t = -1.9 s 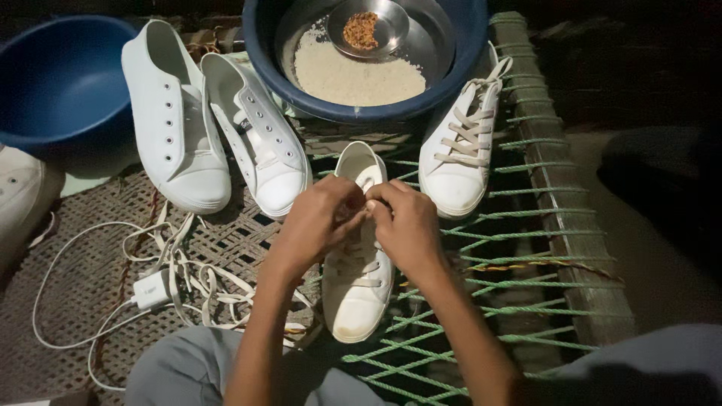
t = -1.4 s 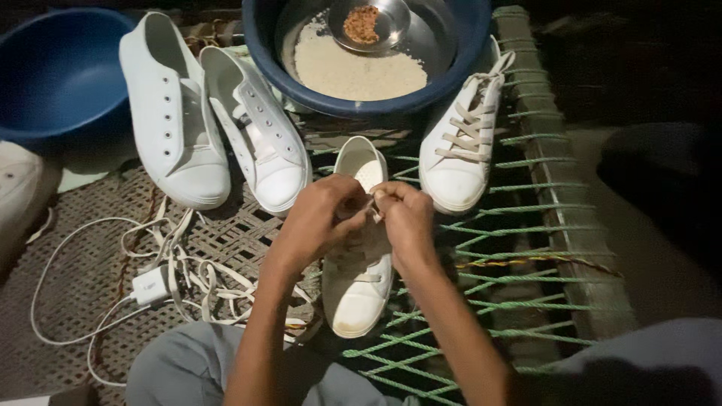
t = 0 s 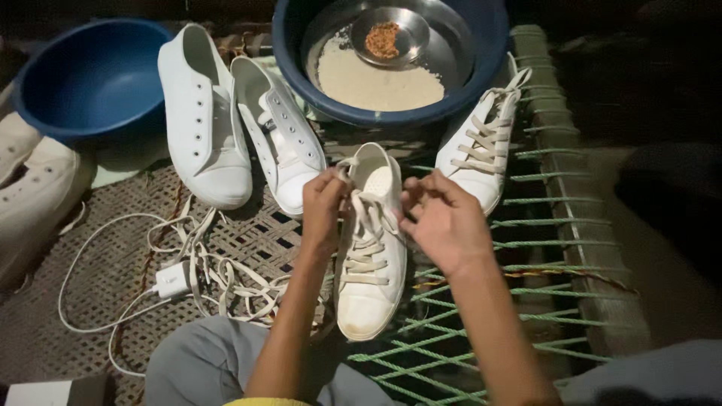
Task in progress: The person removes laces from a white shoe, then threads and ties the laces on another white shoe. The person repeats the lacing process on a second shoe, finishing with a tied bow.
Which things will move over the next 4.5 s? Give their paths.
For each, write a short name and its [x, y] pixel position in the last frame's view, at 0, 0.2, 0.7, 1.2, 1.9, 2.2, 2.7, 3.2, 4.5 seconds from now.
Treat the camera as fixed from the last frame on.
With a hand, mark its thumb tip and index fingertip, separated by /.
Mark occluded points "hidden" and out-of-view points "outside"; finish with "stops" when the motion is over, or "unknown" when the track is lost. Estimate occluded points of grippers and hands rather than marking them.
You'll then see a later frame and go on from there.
white sneaker with stained toe: [370, 246] [370, 246] [378, 246] [368, 242] [370, 241] [374, 237] [375, 233] [376, 232] [398, 234]
off-white flat shoelace: [367, 223] [377, 223] [387, 219] [387, 207] [381, 209] [388, 199] [389, 196] [373, 205] [412, 213]
left hand: [345, 181]/[350, 188] [337, 174]/[332, 180] [382, 204]/[380, 191] [383, 192]/[379, 189] [379, 198]/[389, 187] [380, 197]/[376, 195] [365, 181]/[368, 183] [251, 144]/[256, 146] [391, 219]/[394, 187]
right hand: [438, 176]/[429, 186] [410, 200]/[408, 200] [405, 196]/[398, 195] [390, 209]/[419, 200] [392, 193]/[398, 197] [450, 174]/[443, 183] [605, 156]/[572, 169] [399, 201]/[413, 174] [655, 152]/[641, 166]

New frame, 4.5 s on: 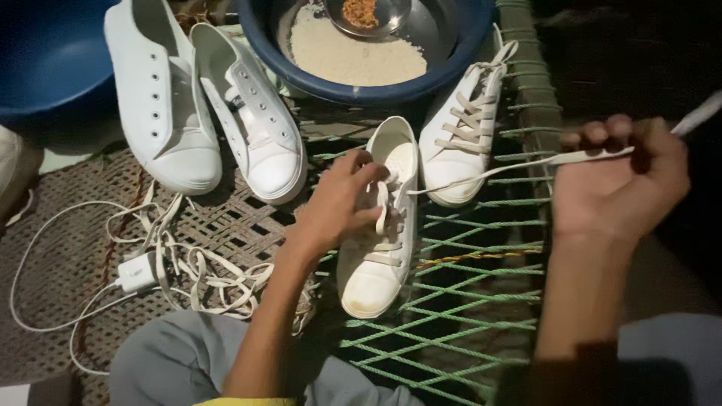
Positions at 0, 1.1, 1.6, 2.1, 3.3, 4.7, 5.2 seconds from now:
white sneaker with stained toe: [380, 223] [373, 221] [368, 226] [365, 229] [368, 234] [366, 233] [359, 231]
off-white flat shoelace: [395, 201] [376, 214] [374, 228] [363, 226] [368, 222] [364, 217] [350, 223]
left hand: [372, 208]/[374, 174] [365, 197]/[332, 188] [376, 204]/[371, 181] [343, 181]/[344, 187] [361, 188]/[361, 195] [326, 165]/[322, 161] [308, 159]/[306, 161]
right hand: [645, 132]/[630, 146] [385, 179]/[397, 173] [379, 180]/[386, 165] [367, 194]/[367, 161] [382, 194]/[401, 156] [375, 196]/[411, 149] [360, 200]/[384, 156]

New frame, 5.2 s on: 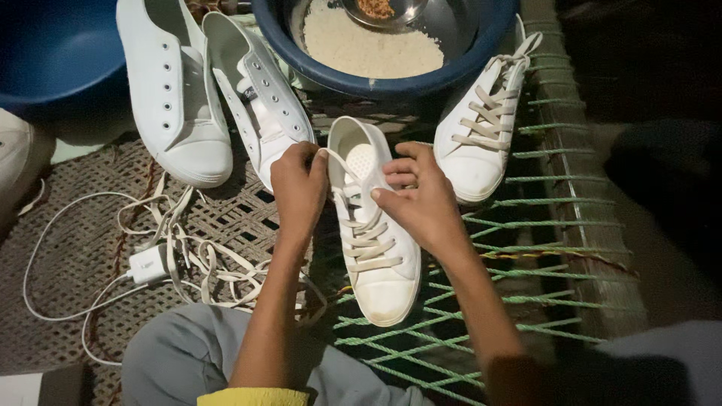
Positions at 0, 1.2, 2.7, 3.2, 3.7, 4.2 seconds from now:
white sneaker with stained toe: [373, 226] [382, 226] [380, 222] [382, 221] [390, 228] [383, 220]
off-white flat shoelace: [363, 217] [380, 221] [366, 199] [373, 203] [395, 200] [391, 214]
left hand: [322, 150]/[319, 152] [375, 175]/[365, 156] [261, 142]/[261, 148] [290, 126]/[297, 136] [404, 172]/[405, 154] [366, 198]/[343, 190]
right hand: [375, 194]/[400, 148] [384, 182]/[397, 168] [387, 181]/[407, 182] [398, 178]/[413, 178] [416, 190]/[409, 177] [449, 161]/[476, 133]

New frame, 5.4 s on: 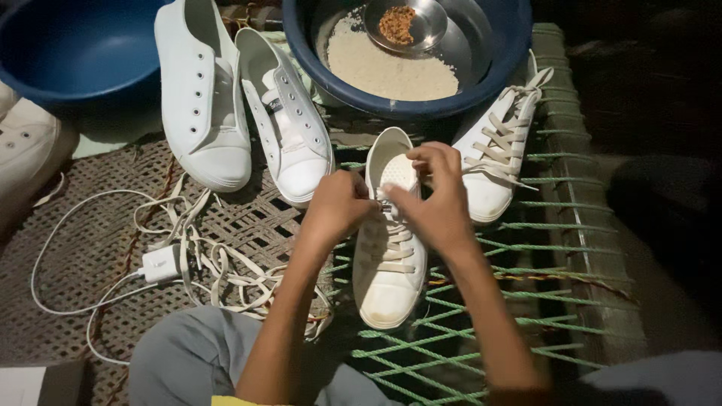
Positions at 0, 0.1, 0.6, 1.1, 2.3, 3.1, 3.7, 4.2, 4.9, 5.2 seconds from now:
off-white flat shoelace: [395, 226] [392, 227] [401, 216] [408, 213] [414, 208] [392, 229] [386, 232] [387, 215] [407, 224] [391, 225]
left hand: [374, 207]/[361, 202] [376, 206]/[361, 200] [378, 201]/[366, 194] [381, 202]/[365, 198] [381, 195]/[363, 192] [383, 202]/[369, 192] [381, 189]/[370, 184] [373, 180]/[359, 182] [379, 192]/[366, 191] [381, 193]/[365, 192]
right hand: [394, 193]/[408, 169] [386, 202]/[394, 184] [422, 190]/[419, 191] [446, 182]/[451, 177] [503, 164]/[492, 165] [398, 200]/[400, 182] [394, 193]/[390, 191] [402, 180]/[397, 173] [451, 176]/[460, 168] [403, 235]/[425, 231]

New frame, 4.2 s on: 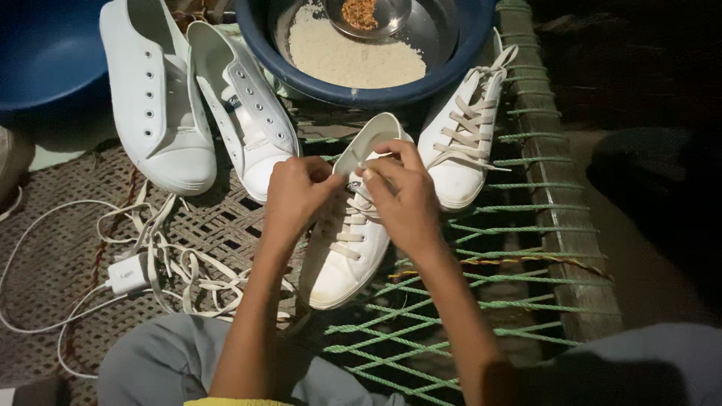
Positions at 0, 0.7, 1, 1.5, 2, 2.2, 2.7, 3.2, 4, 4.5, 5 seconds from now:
white sneaker with stained toe: [353, 217] [360, 218] [357, 218] [358, 220] [357, 223] [359, 221] [360, 217] [357, 220] [375, 213] [372, 212] [380, 217]
off-white flat shoelace: [357, 210] [380, 218] [364, 220] [366, 217] [395, 175] [416, 164] [428, 144] [387, 150] [397, 153] [392, 152] [385, 174]
left hand: [342, 175]/[330, 178] [349, 187]/[336, 186] [351, 188]/[336, 188] [354, 190]/[338, 186] [378, 203]/[375, 176] [383, 189]/[377, 177] [352, 158]/[358, 165] [339, 157]/[331, 152] [375, 220]/[366, 221] [373, 219]/[367, 219] [368, 201]/[374, 206]
right hand: [369, 173]/[364, 166] [420, 165]/[430, 157] [376, 229]/[399, 223] [379, 221]/[393, 211] [414, 166]/[426, 132] [460, 154]/[454, 100] [627, 128]/[565, 93] [396, 193]/[401, 164] [392, 200]/[388, 185] [394, 192]/[388, 177] [386, 191]/[403, 219]

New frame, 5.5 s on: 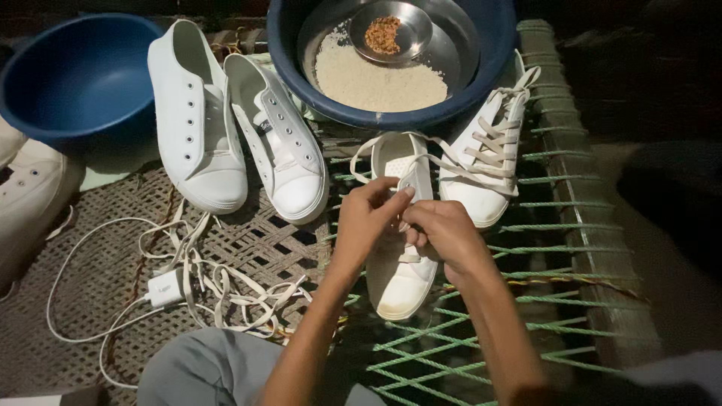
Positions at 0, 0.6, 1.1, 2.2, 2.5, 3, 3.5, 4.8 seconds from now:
off-white flat shoelace: [413, 192] [409, 209] [407, 202] [425, 206] [415, 206] [406, 208] [424, 205] [450, 239]
left hand: [403, 195]/[400, 190] [401, 200]/[395, 194] [397, 198]/[388, 198] [399, 202]/[391, 204] stops
right hand: [407, 215]/[403, 228] [406, 196]/[402, 216] [399, 210]/[402, 224] [473, 190]/[470, 193] [425, 209]/[435, 182] [412, 206]/[418, 205] [503, 182]/[510, 180] [530, 174]/[531, 171]

